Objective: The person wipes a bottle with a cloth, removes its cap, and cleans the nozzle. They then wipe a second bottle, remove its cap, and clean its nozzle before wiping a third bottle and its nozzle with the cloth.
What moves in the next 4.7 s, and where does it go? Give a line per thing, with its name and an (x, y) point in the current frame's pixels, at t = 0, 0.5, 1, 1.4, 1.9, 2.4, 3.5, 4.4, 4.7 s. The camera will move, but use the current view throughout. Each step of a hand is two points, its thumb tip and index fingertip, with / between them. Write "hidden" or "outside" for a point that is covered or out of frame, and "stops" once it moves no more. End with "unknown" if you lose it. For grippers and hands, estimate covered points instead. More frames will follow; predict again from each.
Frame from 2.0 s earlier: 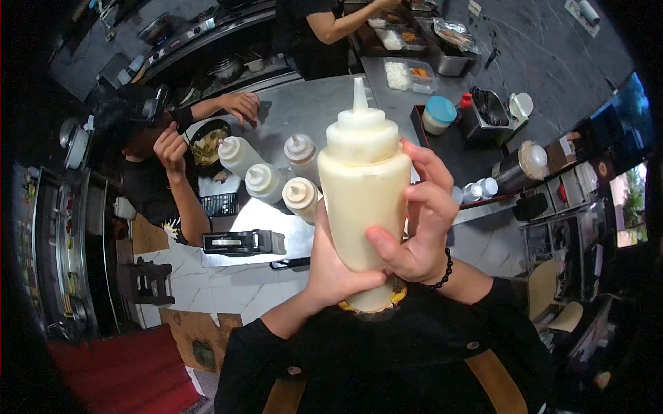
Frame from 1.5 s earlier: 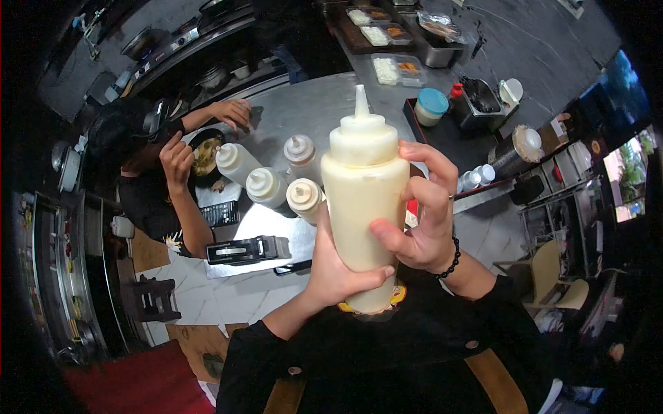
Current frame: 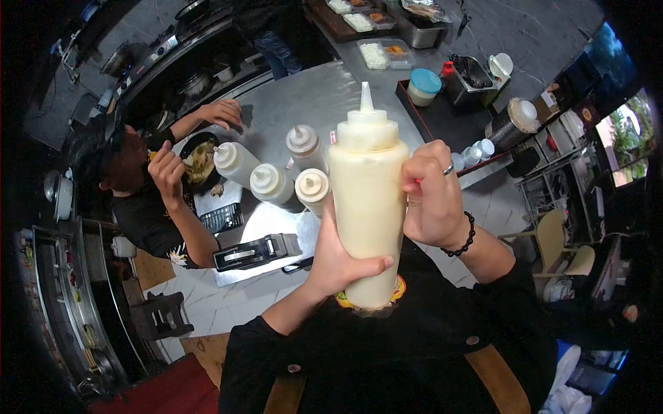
large squeeze bottle of cream-colored sauce: (369, 209) (355, 190) (389, 185) (454, 185) (474, 231) (447, 227) (353, 230) (462, 225) (458, 211)
red and white cloth: (423, 186) (423, 186) (423, 186) (423, 186) (423, 186) (423, 186) (417, 182) (477, 161) (451, 136)
small pink tape label: (405, 188) (397, 139) (401, 163) (413, 142) (354, 135) (355, 123) (370, 148) stops
left hand: (389, 258)/(356, 187) (369, 256)/(369, 192) (387, 259)/(395, 186) (437, 248)/(425, 182) (473, 283)/(429, 213) (444, 276)/(398, 201) (366, 276)/(355, 193) (453, 253)/(444, 202) (450, 209)/(418, 180)
right hand: (400, 187)/(404, 179) (407, 175)/(430, 120) (420, 158)/(412, 135) (432, 123)/(439, 119) (357, 132)/(360, 124) (364, 127)/(363, 120) (411, 193)/(417, 170) (461, 186)/(416, 157) (412, 149)/(394, 113)

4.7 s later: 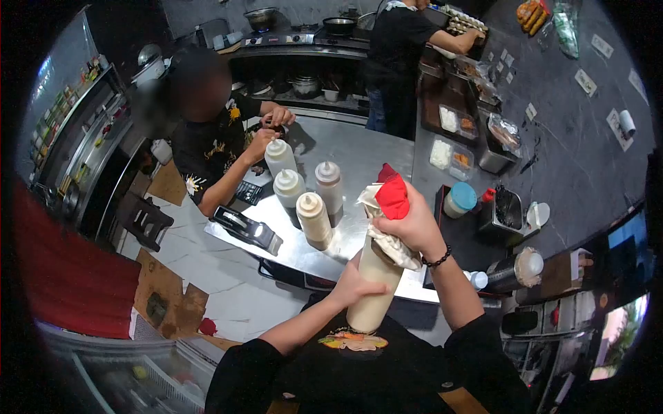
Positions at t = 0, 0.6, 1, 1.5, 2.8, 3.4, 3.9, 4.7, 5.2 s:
large squeeze bottle of cream-colored sauce: (377, 277) (425, 239) (411, 233) (410, 226) (379, 245) (376, 240) (357, 249) (357, 249) (365, 246)
red and white cloth: (390, 210) (449, 196) (432, 187) (436, 194) hidden (420, 236) (354, 230) (383, 235) (379, 222)
left hand: (388, 287)/(383, 252) (401, 279)/(412, 251) (402, 264)/(399, 234) (379, 283)/(409, 252) (368, 270)/(370, 231) (361, 267)/(358, 223) (330, 314)/(320, 313) (330, 286)/(325, 273) (375, 264)/(361, 228)
right hand: (375, 215)/(382, 186) (443, 215)/(432, 204) (406, 201)/(410, 189) (412, 234)/(406, 211) (357, 271)/(376, 250) (416, 251)/(412, 244) (354, 239)/(358, 221) (386, 245)/(372, 223) (382, 233)/(373, 214)

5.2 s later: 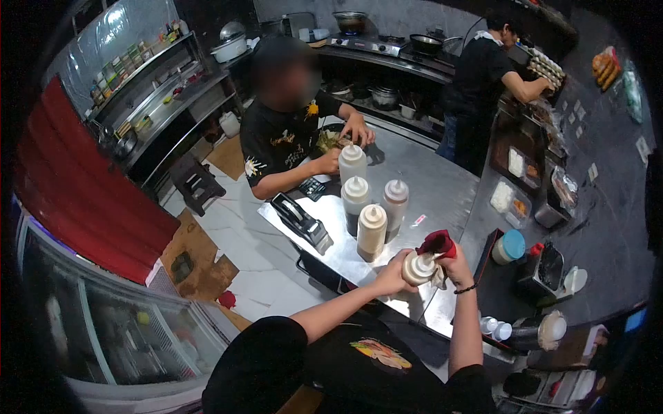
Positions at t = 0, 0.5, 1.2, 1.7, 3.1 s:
large squeeze bottle of cream-colored sauce: (416, 270) (419, 268) (401, 274) (411, 270) (408, 261)
red and white cloth: (437, 252) (417, 236) (419, 248) (465, 274) (413, 289)
left hand: (417, 290)/(414, 252) (406, 290)/(416, 254) (400, 288)/(395, 260) (384, 284)/(378, 262) (413, 261)/(415, 247)
right hand: (433, 261)/(430, 241) (422, 245)/(412, 232) (416, 250)/(418, 245) (478, 275)/(472, 273) (402, 283)/(410, 267)

